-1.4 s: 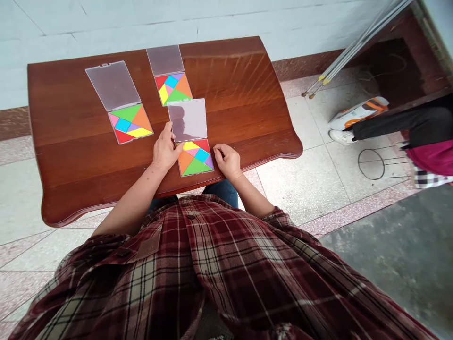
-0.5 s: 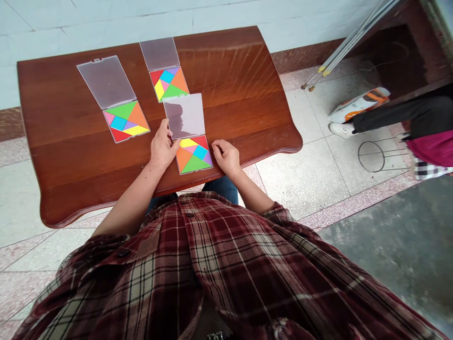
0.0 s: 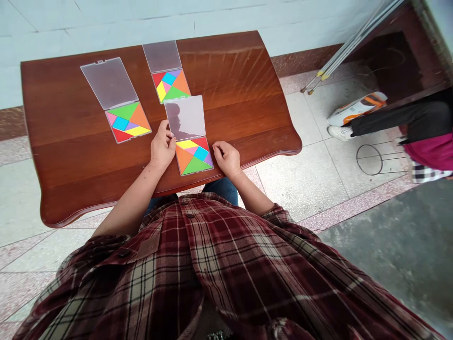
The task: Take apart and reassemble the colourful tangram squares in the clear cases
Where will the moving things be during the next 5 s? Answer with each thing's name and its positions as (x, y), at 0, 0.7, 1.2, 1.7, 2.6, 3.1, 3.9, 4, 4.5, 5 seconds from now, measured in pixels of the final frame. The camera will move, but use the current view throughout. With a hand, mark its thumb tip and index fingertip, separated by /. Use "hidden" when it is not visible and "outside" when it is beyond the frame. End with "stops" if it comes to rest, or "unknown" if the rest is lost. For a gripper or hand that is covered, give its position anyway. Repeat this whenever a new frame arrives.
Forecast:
clear case with complete tangram: (190, 138) (190, 140) (190, 139) (191, 139) (210, 126) (214, 107) (215, 101) stops
clear hinged tangram case: (120, 103) (120, 103) (120, 103) (120, 103) (120, 103) (120, 103) (119, 105) (119, 106) (143, 134) (160, 144)
blue square tangram piece: (120, 124) (120, 124) (120, 124) (120, 124) (120, 124) (120, 124) (120, 124) (120, 124) (143, 154) (163, 163)
yellow parallelogram tangram piece: (137, 131) (137, 131) (137, 131) (137, 131) (137, 131) (137, 131) (137, 131) (137, 131) (160, 161) (179, 169)
small purple triangle piece: (131, 126) (131, 126) (131, 126) (131, 126) (131, 126) (131, 126) (131, 126) (131, 126) (153, 155) (173, 164)
small pink triangle piece: (112, 119) (112, 119) (112, 119) (112, 119) (112, 119) (112, 119) (112, 119) (112, 119) (133, 150) (153, 160)
large orange triangle piece: (140, 117) (140, 117) (140, 117) (140, 117) (140, 117) (140, 117) (140, 117) (140, 117) (161, 146) (179, 155)
large green triangle piece: (125, 111) (125, 111) (125, 111) (125, 111) (125, 111) (125, 111) (125, 111) (125, 111) (146, 141) (165, 150)
red triangle tangram piece: (121, 137) (121, 137) (121, 137) (121, 137) (121, 137) (121, 137) hidden hidden hidden (165, 173)
left hand: (175, 138)/(172, 123) (172, 141)/(169, 123) (173, 138)/(172, 123) (175, 149)/(171, 133) (201, 160)/(195, 138) (151, 145)/(146, 133) (130, 145)/(133, 144) (131, 145)/(133, 144) (155, 170)/(155, 172) (174, 180)/(174, 182)
right hand: (216, 148)/(211, 149) (211, 158)/(209, 155) (212, 171)/(207, 171) (212, 170)/(208, 169) (221, 159)/(221, 152) (225, 140)/(226, 134) (230, 134)/(229, 131) (230, 134)/(229, 130) (231, 135)/(229, 132) (198, 158)/(196, 152)

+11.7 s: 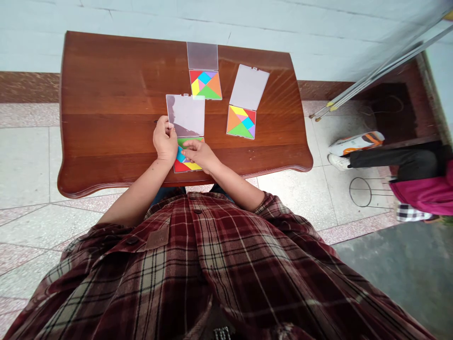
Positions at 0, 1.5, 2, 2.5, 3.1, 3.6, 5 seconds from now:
blue square tangram piece: (181, 156) (226, 145) stops
yellow parallelogram tangram piece: (193, 166) (193, 166) (193, 166) (192, 164) (215, 141) hidden (235, 149)
small purple triangle piece: hidden (189, 159) (190, 159) (199, 146) (211, 129) hidden (233, 139)
right hand: (179, 152)/(183, 147) (199, 171)/(187, 158) (196, 168)/(187, 161) (196, 168)/(190, 163) (209, 138)/(215, 135) (226, 139)/(222, 130) (185, 151)/(182, 142)

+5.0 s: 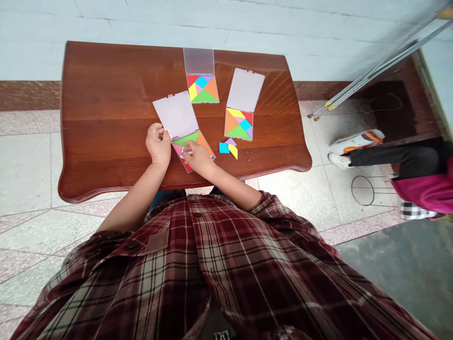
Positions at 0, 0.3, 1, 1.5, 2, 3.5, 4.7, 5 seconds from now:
small pink triangle piece: (178, 150) (179, 152) (178, 151) (224, 143) hidden hidden (227, 145) (227, 145)
large orange triangle piece: (204, 144) (204, 144) (204, 144) (204, 144) (208, 147) (229, 135) (221, 138) (221, 138)
right hand: (184, 154)/(180, 145) (182, 154)/(185, 145) (175, 156)/(175, 156) (227, 142)/(226, 147) (202, 155)/(204, 146) (223, 139)/(224, 139) (198, 150)/(195, 145) (186, 155)/(188, 146)

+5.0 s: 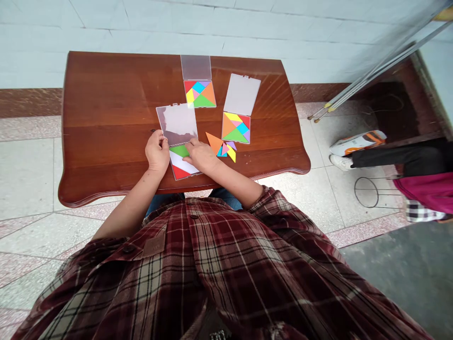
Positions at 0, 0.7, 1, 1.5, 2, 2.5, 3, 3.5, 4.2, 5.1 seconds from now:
large green triangle piece: (180, 149) (180, 145) (216, 132) (216, 138) (221, 142) (221, 142) (221, 142) (221, 142) (219, 140) (184, 146)
red triangle tangram piece: (179, 174) (179, 174) (179, 174) (179, 174) (177, 170) (179, 166) (196, 167) (202, 169) stops
right hand: (185, 158)/(187, 149) (191, 140)/(185, 141) (225, 130)/(218, 127) (217, 143)/(211, 138) (175, 178)/(179, 164) (181, 165)/(181, 167) (200, 161)/(194, 168) (203, 164)/(200, 171) (222, 145)/(225, 136) (196, 145)/(191, 147)

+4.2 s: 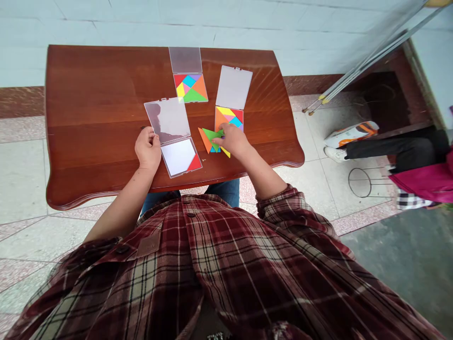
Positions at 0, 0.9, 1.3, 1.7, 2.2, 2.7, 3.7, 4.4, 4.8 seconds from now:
large orange triangle piece: (205, 141) (205, 141) (205, 141) (205, 141) (205, 141) (208, 138) (192, 138) (171, 158) (172, 159)
large green triangle piece: (212, 136) (176, 143) (172, 147) (173, 147) (174, 145) stops
right hand: (215, 141)/(219, 132) (188, 142)/(183, 143) (179, 155)/(177, 151) (181, 155)/(179, 151) (181, 153)/(179, 149) (220, 141)/(214, 140) (199, 137)/(196, 137) (181, 153)/(177, 151) (191, 148)/(186, 148)

